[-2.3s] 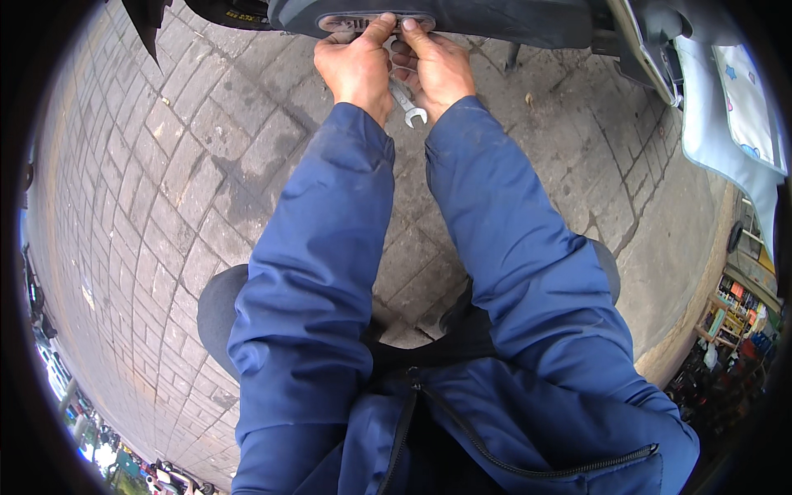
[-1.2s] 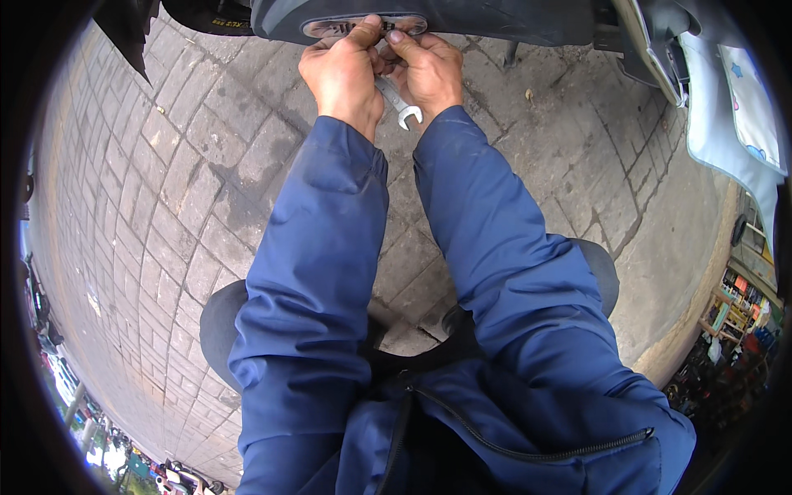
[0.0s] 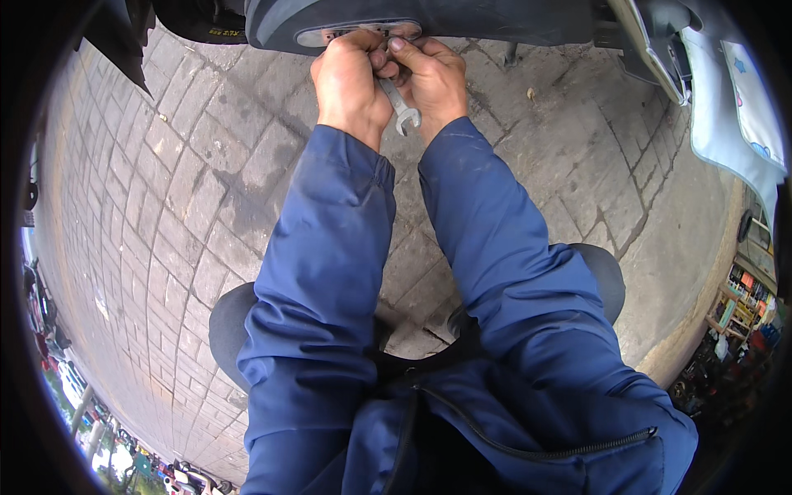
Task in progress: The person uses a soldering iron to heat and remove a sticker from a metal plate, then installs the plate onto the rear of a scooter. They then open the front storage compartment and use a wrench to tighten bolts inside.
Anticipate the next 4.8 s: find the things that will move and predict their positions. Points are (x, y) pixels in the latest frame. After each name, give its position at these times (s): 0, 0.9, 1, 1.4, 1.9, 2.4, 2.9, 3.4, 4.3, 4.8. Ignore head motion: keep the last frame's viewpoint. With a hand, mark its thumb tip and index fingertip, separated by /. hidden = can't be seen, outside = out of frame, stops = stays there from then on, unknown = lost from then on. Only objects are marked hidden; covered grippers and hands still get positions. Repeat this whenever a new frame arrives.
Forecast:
silver open-end wrench: (395, 98) (376, 103) (380, 106) (381, 122) (385, 118) (347, 110) (346, 106) (345, 110) (349, 114) (400, 118)
left hand: (373, 34)/(371, 33) (358, 40)/(360, 40) (358, 38)/(362, 38) (368, 26)/(353, 45) (371, 24)/(353, 43) (291, 28)/(293, 49) (314, 28)/(286, 36) (312, 29)/(289, 36) (299, 35)/(301, 42) (391, 26)/(335, 34)
right hand: (395, 38)/(395, 46) (392, 41)/(405, 47) (390, 40)/(404, 47) (395, 35)/(413, 46) (388, 34)/(415, 47) (405, 22)/(438, 11) (398, 20)/outside (406, 24)/outside (403, 20)/outside (480, 14)/outside

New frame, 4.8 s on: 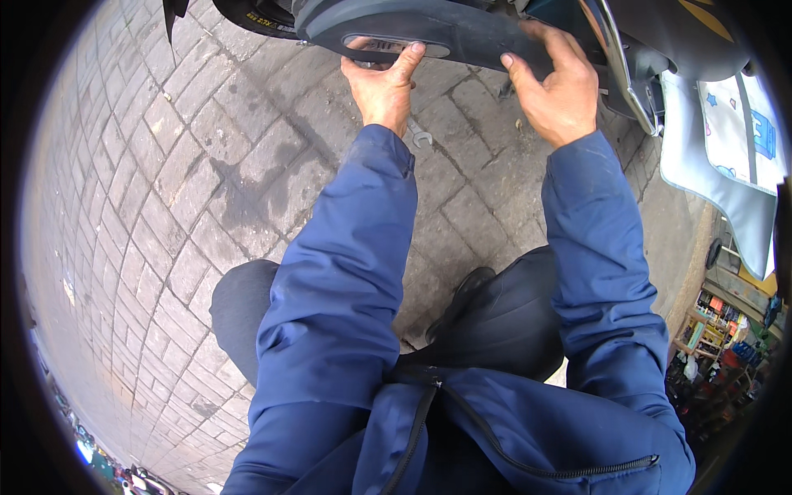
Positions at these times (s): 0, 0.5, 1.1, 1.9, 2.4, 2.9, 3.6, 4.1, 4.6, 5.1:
silver open-end wrench: (413, 129) (423, 133) (361, 139) (693, 433) (722, 424) (740, 371) hidden hidden hidden hidden
left hand: (423, 47)/(366, 45) (426, 50)/(359, 47) (305, 72)/(304, 93) (699, 468)/(695, 453) unknown
right hand: (504, 50)/(520, 17) (427, 29)/(424, 21) (460, 53)/(465, 38) (687, 446)/(676, 455) (718, 432)/(712, 438) (740, 377)/(736, 377) unknown

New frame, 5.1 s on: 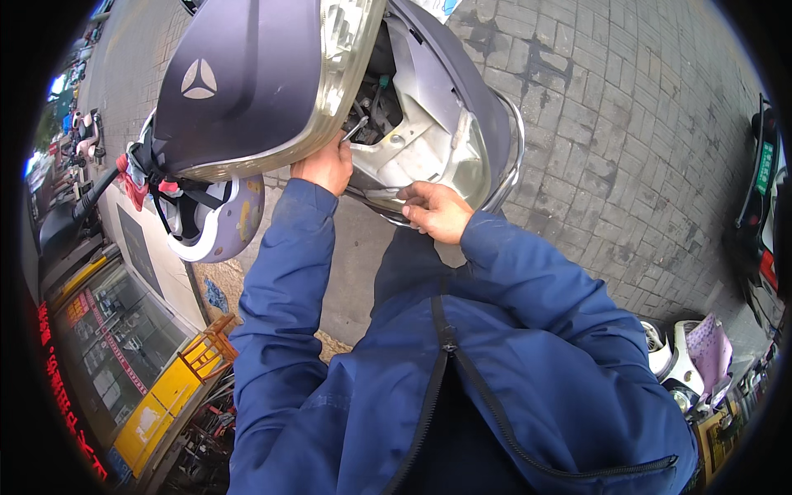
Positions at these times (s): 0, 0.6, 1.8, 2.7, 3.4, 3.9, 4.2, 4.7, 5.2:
silver open-end wrench: (353, 131) (355, 131) (354, 115) (352, 121) (353, 121) (349, 122) (351, 120) (356, 120) hidden
left hand: (340, 139)/(337, 133) (348, 128)/(345, 126) (355, 120)/(348, 115) (348, 122)/(340, 115) (351, 121)/(340, 118) (350, 121)/(336, 126) (354, 122)/(339, 125) (359, 117)/(345, 122) (340, 116)/(341, 113)
right hand: (405, 211)/(401, 199) (437, 206)/(433, 198) (442, 207)/(438, 200) (445, 208)/(440, 200) (444, 210)/(440, 202) (441, 207)/(435, 200) (430, 198)/(425, 188) (382, 165)/(378, 144) (340, 153)/(346, 113)

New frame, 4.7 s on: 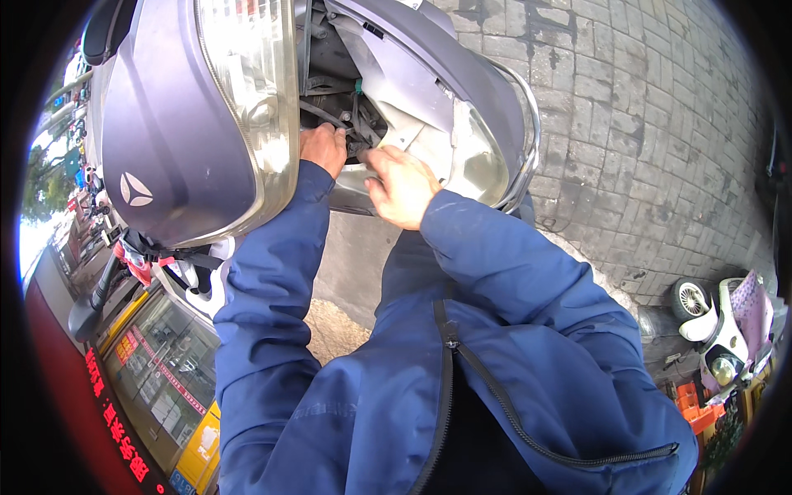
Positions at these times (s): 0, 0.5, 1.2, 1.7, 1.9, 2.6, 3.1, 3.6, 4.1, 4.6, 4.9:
silver open-end wrench: (343, 134) hidden hidden hidden hidden hidden (350, 142) (349, 147) (350, 146) (346, 148) (346, 150)
left hand: (344, 131)/(332, 138) (321, 137)/(322, 133) (323, 141)/(316, 150) (314, 140)/(317, 130) (336, 156)/(328, 131) (347, 163)/(343, 137) (336, 153)/(335, 149) (328, 158)/(326, 160) (335, 152)/(336, 165) (340, 156)/(338, 162) (339, 161)/(334, 161)
right hand: (376, 183)/(369, 158) (329, 178)/(325, 134) (325, 188)/(325, 141) (324, 185)/(324, 139) (326, 188)/(323, 144) (330, 184)/(326, 149) (329, 197)/(333, 172) (335, 199)/(344, 185) (340, 200)/(335, 171) (348, 205)/(335, 178) (357, 215)/(348, 192)

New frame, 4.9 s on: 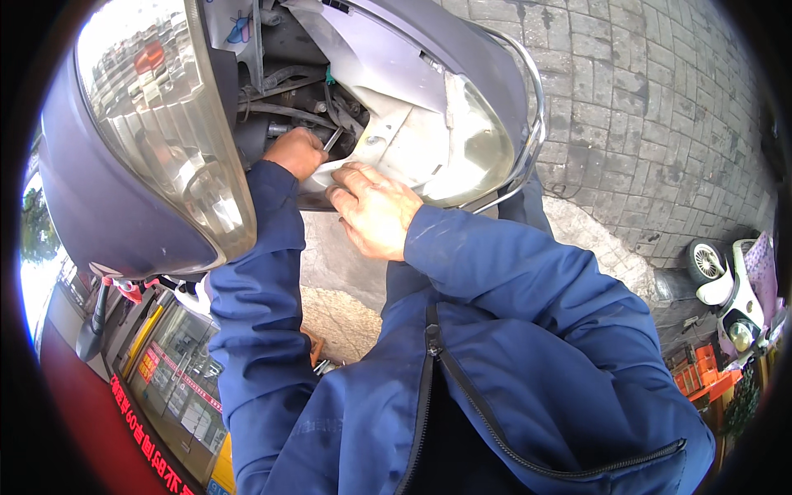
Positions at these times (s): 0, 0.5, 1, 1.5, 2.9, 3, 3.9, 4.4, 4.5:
silver open-end wrench: (330, 142) (324, 140) (315, 135) (310, 129) (316, 135) (316, 140) (315, 130) (323, 138) (324, 139)
left hand: (325, 156)/(320, 156) (313, 153)/(314, 150) (311, 145)/(305, 138) (306, 136)/(300, 131) (307, 137)/(301, 133) (307, 140)/(301, 135) (314, 134)/(306, 130) (313, 147)/(307, 145) (314, 150)/(308, 147)
right hand: (349, 216)/(336, 193) (378, 223)/(367, 197) (393, 218)/(388, 199) (396, 218)/(392, 199) (397, 219)/(388, 191) stops

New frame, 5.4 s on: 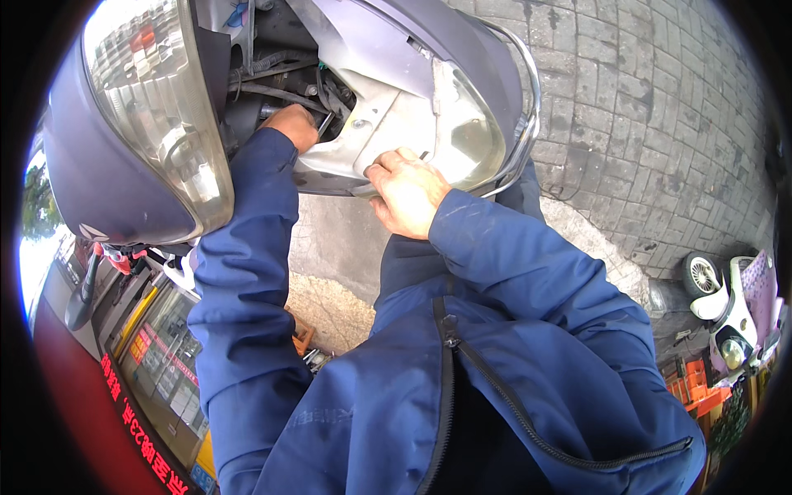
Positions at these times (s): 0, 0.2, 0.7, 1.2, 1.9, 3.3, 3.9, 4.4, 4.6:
silver open-end wrench: (323, 126) (323, 128) (324, 127) (317, 125) (302, 111) (315, 120) (328, 120) (321, 143) (318, 153)
left hand: (308, 134)/(309, 133) (310, 136)/(310, 135) (307, 138)/(309, 136) (298, 136)/(297, 134) (293, 113)/(295, 107) (304, 128)/(299, 124) (308, 136)/(315, 138) (298, 128)/(293, 126) (303, 141)/(293, 122)
right hand: (381, 202)/(375, 175) (383, 203)/(377, 176) (383, 205)/(378, 182) (395, 204)/(390, 179) (387, 210)/(381, 184) (380, 207)/(378, 185) (381, 207)/(377, 184) (391, 193)/(388, 170) (360, 153)/(361, 129)

